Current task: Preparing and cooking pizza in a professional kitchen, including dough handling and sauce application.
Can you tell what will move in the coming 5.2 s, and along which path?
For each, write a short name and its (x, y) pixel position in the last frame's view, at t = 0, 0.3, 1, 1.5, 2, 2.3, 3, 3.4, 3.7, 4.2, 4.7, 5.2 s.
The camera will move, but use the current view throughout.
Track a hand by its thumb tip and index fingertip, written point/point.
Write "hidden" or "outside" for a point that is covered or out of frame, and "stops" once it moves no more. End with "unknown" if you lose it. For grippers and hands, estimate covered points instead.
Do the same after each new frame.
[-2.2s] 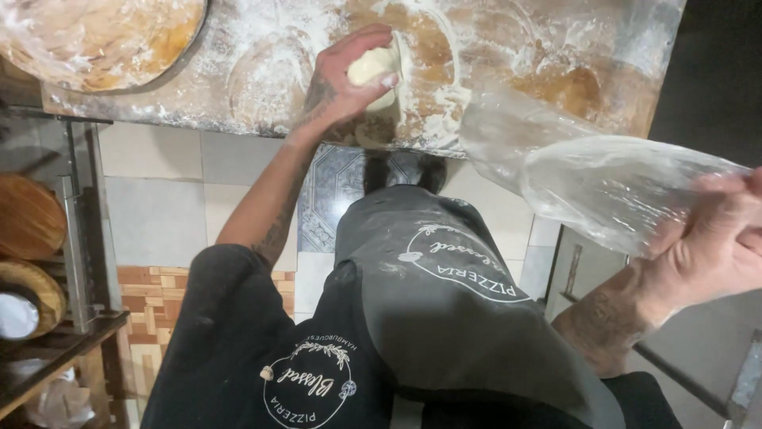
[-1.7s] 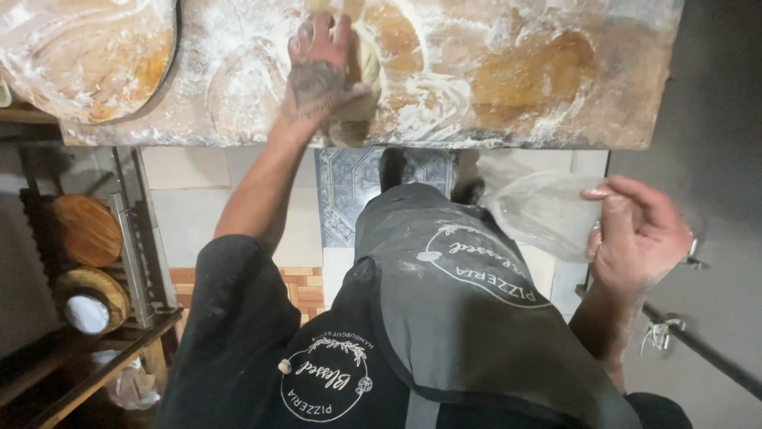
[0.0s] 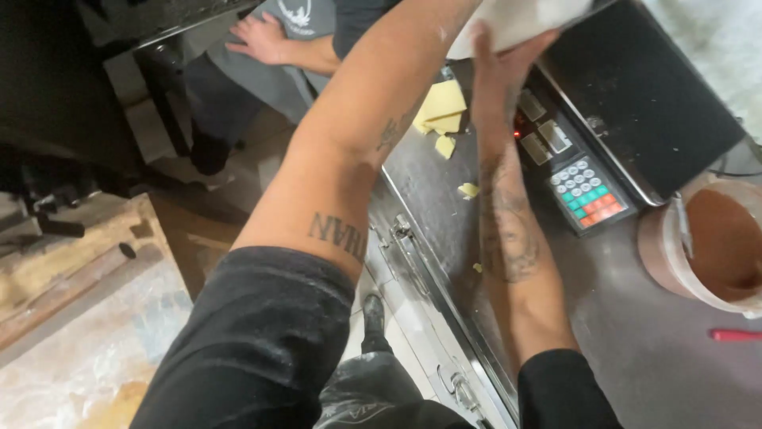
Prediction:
right hand: (473, 34)/(555, 13) (495, 85)/(496, 56) outside outside outside outside outside outside outside outside outside outside

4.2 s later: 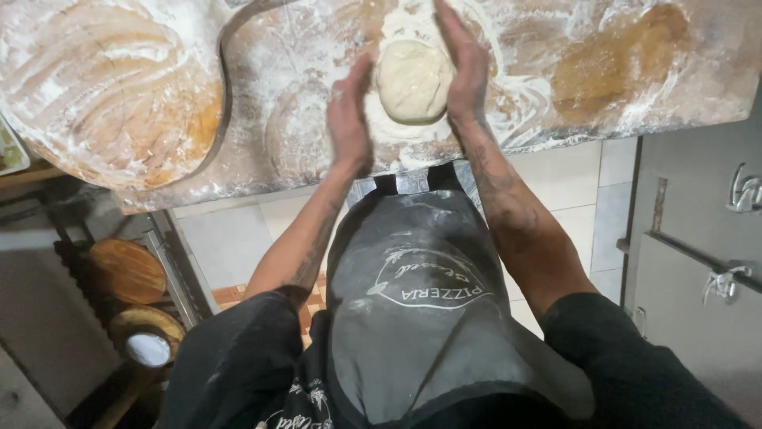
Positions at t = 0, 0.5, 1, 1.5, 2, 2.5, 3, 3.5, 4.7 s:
pizza dough: (413, 81) (426, 74) (426, 74) (429, 83) (430, 80) (432, 73) (438, 75) (444, 85) (439, 70)
left hand: (347, 77)/(365, 51) (311, 96)/(367, 91) (356, 52)/(387, 24) (390, 53)/(405, 28) (362, 76)/(369, 47) (391, 46)/(400, 18) (426, 48)/(425, 8) (498, 97)/(487, 15) (482, 127)/(489, 43)
right hand: (463, 49)/(450, 14) (574, 50)/(523, 37) (475, 56)/(475, 23) (456, 69)/(440, 43) (473, 44)/(464, 15) (461, 58)/(446, 34) (523, 44)/(507, 14) (638, 41)/(630, 18) (638, 43)/(633, 18)

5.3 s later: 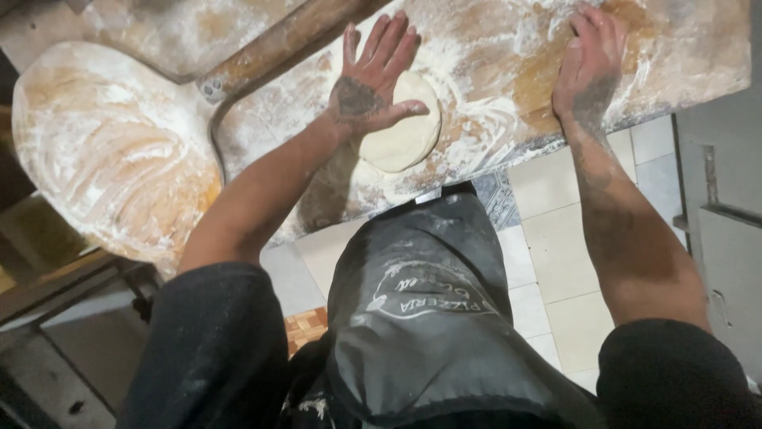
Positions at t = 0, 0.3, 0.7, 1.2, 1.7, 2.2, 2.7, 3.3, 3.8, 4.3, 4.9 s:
pizza dough: (398, 122) (397, 122) (400, 122) (401, 120) (407, 117) (408, 116) (401, 104) (399, 120) (401, 112) (392, 118) (400, 114)
left hand: (430, 117)/(412, 35) (449, 112)/(430, 29) (479, 120)/(456, 42) (491, 113)/(457, 47) (480, 129)/(439, 65) (436, 132)/(391, 75) (369, 57)/(365, 65) (399, 71)/(375, 71) (427, 77)/(418, 62) (436, 79)/(432, 65) (444, 99)/(390, 75)

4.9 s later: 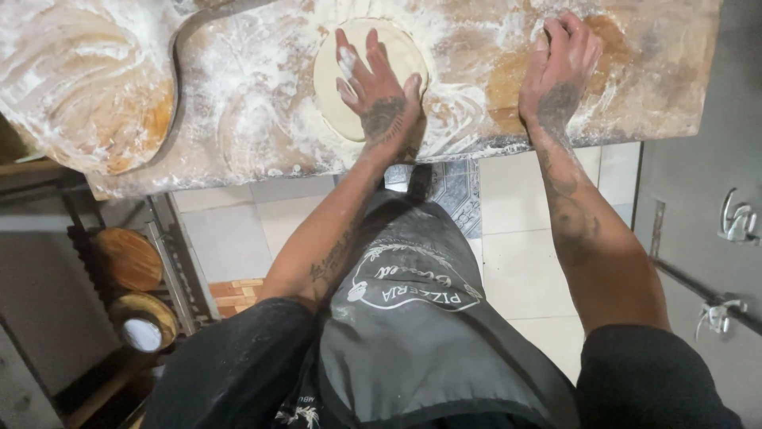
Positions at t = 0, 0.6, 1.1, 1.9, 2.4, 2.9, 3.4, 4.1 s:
left hand: (416, 77)/(367, 36) (413, 102)/(345, 59) (407, 115)/(328, 65) (376, 138)/(322, 64) (354, 132)/(326, 41) (338, 121)/(349, 20) (302, 96)/(295, 116) (329, 83)/(327, 81)
right hand: (539, 46)/(545, 26) (539, 45)/(545, 25) (540, 48)/(543, 23) (544, 53)/(543, 25) (541, 52)/(542, 32) (540, 51)/(543, 30) (477, 61)/(483, 32) (358, 100)/(337, 76)

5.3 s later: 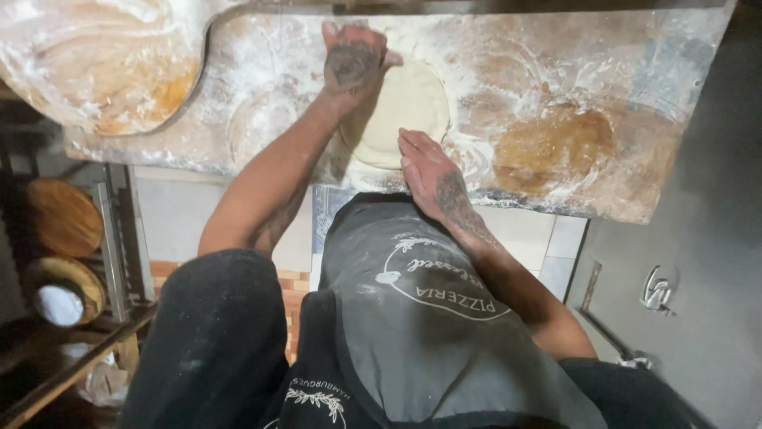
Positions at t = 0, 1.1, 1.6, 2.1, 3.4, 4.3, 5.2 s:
pizza dough: (396, 113) (406, 86) (411, 100) (393, 110) (399, 82) (390, 108) (386, 98)
left hand: (399, 52)/(375, 48) (422, 115)/(427, 75) (412, 163)/(417, 143) (365, 152)/(361, 130) (446, 124)/(445, 104) (349, 143)/(350, 120) (363, 104)/(362, 87)
right hand: (407, 157)/(402, 136) (505, 106)/(493, 82) (448, 142)/(444, 120) (395, 154)/(389, 130) (488, 139)/(471, 124) (398, 158)/(395, 144) (407, 106)/(406, 96)

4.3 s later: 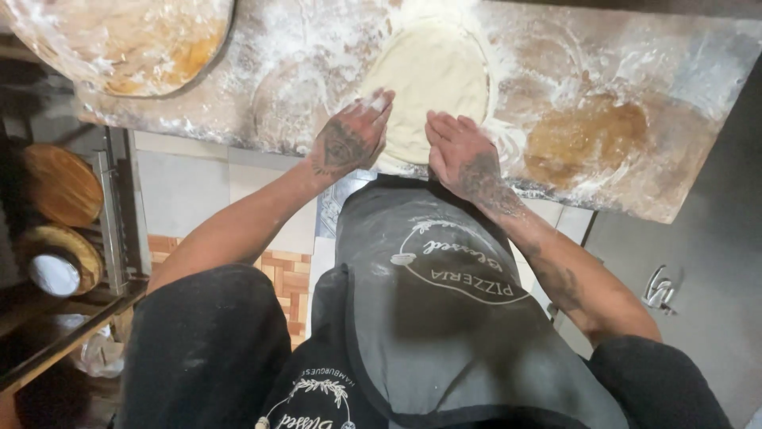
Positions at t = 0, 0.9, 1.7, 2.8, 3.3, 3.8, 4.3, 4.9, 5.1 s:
pizza dough: (429, 91) (424, 80) (435, 93) (427, 104) (422, 92) (419, 100) (422, 86) (423, 75) (420, 80)
left hand: (384, 125)/(386, 100) (398, 85)/(398, 67) (451, 100)/(449, 69) (399, 155)/(397, 140) (385, 100)/(378, 84) (403, 120)/(410, 89) (401, 75)/(404, 44) (464, 97)/(466, 64) (472, 121)/(472, 98)
right hand: (435, 143)/(431, 128) (448, 89)/(445, 79) (554, 80)/(525, 70) (444, 161)/(438, 146) (437, 126)/(432, 100) (442, 124)/(431, 97) (419, 98)/(418, 66) (554, 82)/(536, 67) (544, 85)/(521, 75)

